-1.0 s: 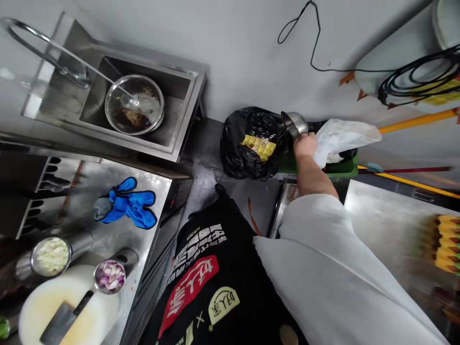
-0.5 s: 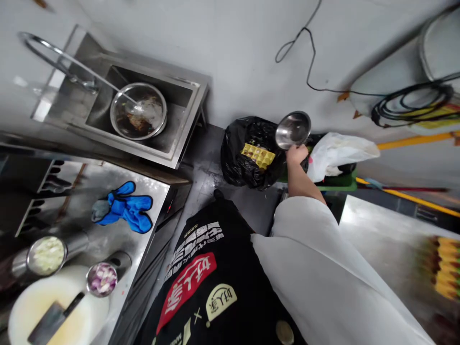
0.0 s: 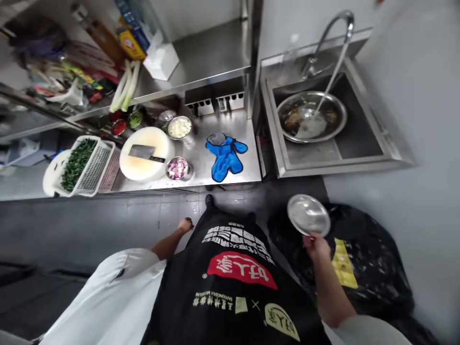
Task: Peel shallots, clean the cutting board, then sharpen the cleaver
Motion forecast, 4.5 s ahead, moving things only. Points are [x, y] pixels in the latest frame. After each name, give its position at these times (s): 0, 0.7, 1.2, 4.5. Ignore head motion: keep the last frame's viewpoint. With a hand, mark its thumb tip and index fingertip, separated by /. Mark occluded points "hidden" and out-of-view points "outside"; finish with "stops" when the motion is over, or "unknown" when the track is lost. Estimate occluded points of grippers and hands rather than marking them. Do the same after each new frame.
empty steel bowl: [308, 215] [202, 162] [196, 161] [196, 161]
steel cup of purple shallots: [178, 169] [174, 170] [166, 170] [145, 184]
shallow steel bowl for chopped leek: [180, 127] [180, 127] [179, 129] [187, 143]
left hand: [199, 215]/[197, 218] [178, 178]/[175, 182] [166, 179]/[166, 186] [144, 195]/[153, 203]
right hand: [306, 223]/[312, 230] [201, 170]/[206, 172] [178, 123]/[182, 122] unknown

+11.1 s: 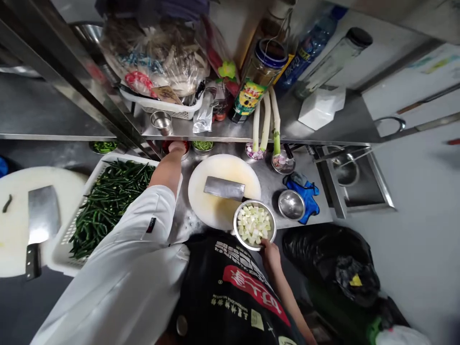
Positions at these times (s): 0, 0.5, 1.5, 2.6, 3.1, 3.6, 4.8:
shallow steel bowl for chopped leek: [254, 224] [241, 212] [268, 202] [248, 182] [248, 178] [248, 174] hidden
steel cup of chopped leek: hidden hidden [235, 213] [232, 195] [232, 186] [232, 185] hidden
right hand: [261, 239]/[262, 242] [248, 226]/[252, 232] [272, 212]/[274, 217] [256, 189]/[258, 197] unknown

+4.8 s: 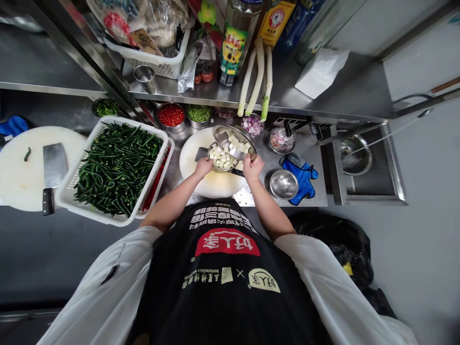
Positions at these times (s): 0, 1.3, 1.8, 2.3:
shallow steel bowl for chopped leek: hidden [261, 143] [266, 157] [264, 154]
steel cup of chopped leek: hidden [222, 155] [208, 163] [199, 173]

